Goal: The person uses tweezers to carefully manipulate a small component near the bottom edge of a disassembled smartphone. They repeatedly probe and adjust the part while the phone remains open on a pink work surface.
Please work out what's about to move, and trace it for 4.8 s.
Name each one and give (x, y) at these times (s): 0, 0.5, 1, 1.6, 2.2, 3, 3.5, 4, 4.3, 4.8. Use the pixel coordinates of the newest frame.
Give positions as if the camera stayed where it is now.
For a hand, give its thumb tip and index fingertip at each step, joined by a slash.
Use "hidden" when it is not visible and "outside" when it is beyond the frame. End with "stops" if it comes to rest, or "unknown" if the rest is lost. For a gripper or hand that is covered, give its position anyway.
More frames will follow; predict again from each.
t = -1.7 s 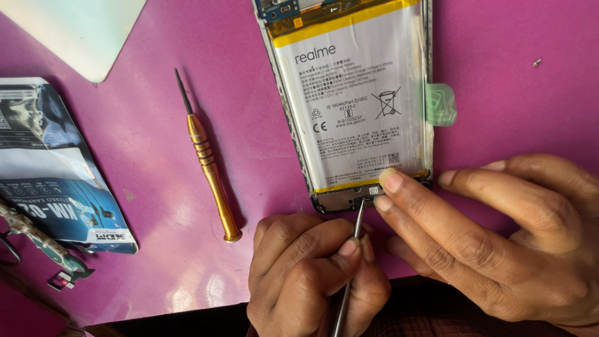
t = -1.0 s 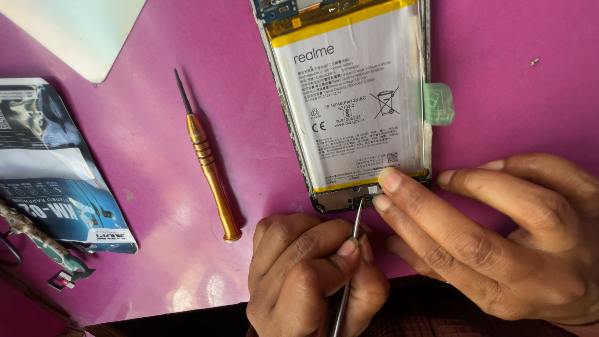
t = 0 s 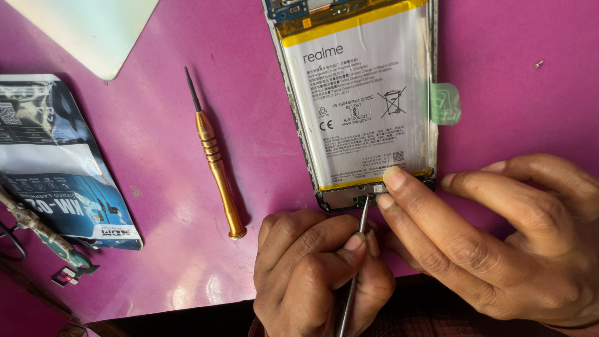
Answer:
silver metal tweezers: (354, 285) (352, 283) (351, 283) (351, 283) (344, 301) (349, 292) (351, 290) (348, 290) stops
left hand: (370, 225)/(349, 261) (371, 226)/(349, 259) (369, 228)/(345, 263) (373, 228)/(347, 260) (359, 238)/(340, 266) (369, 229)/(347, 263) stops
right hand: (406, 219)/(381, 196) (407, 218)/(381, 199) (410, 216)/(384, 207) (409, 222)/(384, 202) (391, 236)/(384, 195) (396, 228)/(385, 197) (400, 221)/(382, 198) (401, 221)/(380, 197) (389, 229)/(375, 193) (391, 237)/(383, 189)

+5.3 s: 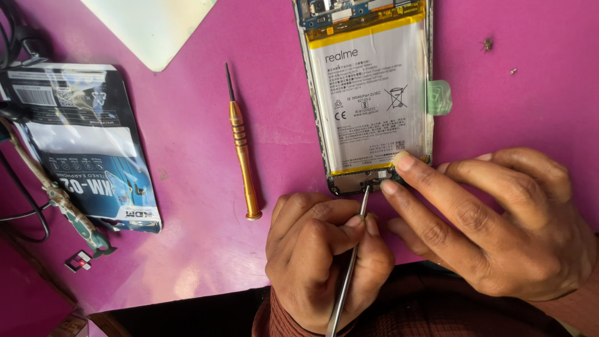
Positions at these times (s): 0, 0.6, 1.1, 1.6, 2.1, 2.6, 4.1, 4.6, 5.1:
silver metal tweezers: (350, 269) outside (299, 289) (302, 287) (321, 286) (348, 290) (347, 284) (347, 282) (347, 278)
left hand: (371, 216)/(354, 235) (331, 265)/(314, 283) (335, 241)/(320, 234) (342, 232)/(321, 226) (360, 227)/(339, 232) (377, 228)/(367, 233) (387, 224)/(368, 222) (392, 228)/(369, 218) (388, 225)/(370, 216)
right hand: (395, 221)/(389, 181) (417, 255)/(423, 208) (406, 202)/(409, 184) (403, 188)/(404, 172) (404, 185)/(401, 166) (423, 197)/(420, 179) (397, 214)/(398, 180) (397, 214)/(404, 175) (395, 213)/(397, 177)

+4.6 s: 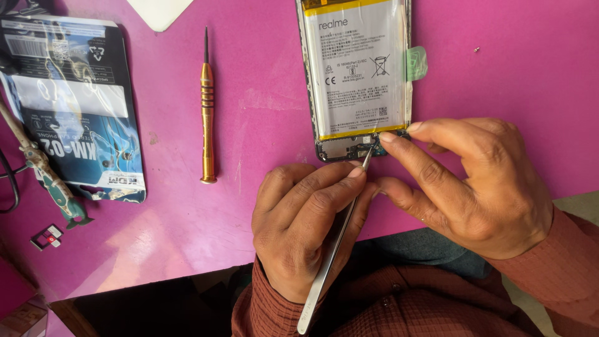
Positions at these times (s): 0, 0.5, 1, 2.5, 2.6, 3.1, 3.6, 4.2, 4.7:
right hand: (382, 184)/(390, 141) (380, 183)/(383, 143) (393, 158)/(393, 133) (388, 154)/(406, 130) (386, 154)/(405, 131) (386, 153)/(403, 133) (386, 155)/(402, 136) stops

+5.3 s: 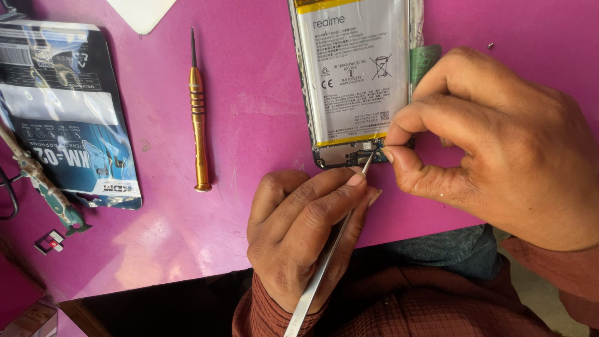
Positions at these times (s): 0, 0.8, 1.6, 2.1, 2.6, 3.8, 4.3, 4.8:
silver metal tweezers: (330, 247) (331, 247) (333, 247) (333, 246) (333, 245) (334, 244) (333, 241) (310, 237)
left hand: (376, 196)/(359, 177) (372, 197)/(359, 179) (380, 194)/(363, 176) (378, 194)/(362, 176) (376, 193)/(362, 176) (376, 190)/(362, 175) (375, 190)/(362, 174) (370, 182)/(353, 164)

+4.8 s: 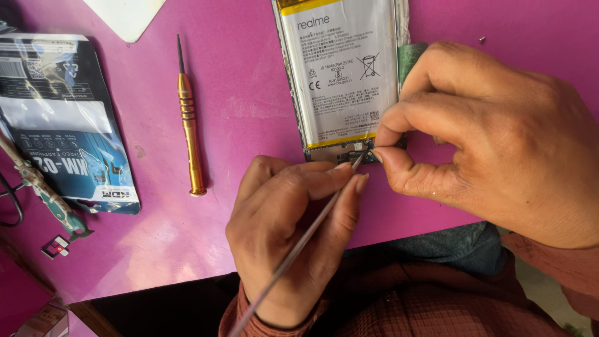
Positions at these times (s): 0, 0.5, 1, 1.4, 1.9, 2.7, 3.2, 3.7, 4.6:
silver metal tweezers: (301, 243) (280, 233) (320, 253) (319, 249) stops
left hand: (362, 185)/(343, 168) (354, 189)/(337, 163) (352, 197)/(335, 208) (350, 192)/(334, 205) (350, 192)/(335, 205) (348, 191)/(333, 203) (350, 189)/(335, 202) (350, 189)/(335, 202) (347, 193)/(332, 206)
right hand: (378, 156)/(390, 134) (374, 160)/(388, 138) (371, 166)/(389, 145) (369, 164)/(388, 145) (369, 169)/(386, 145) (369, 164)/(386, 143) stops

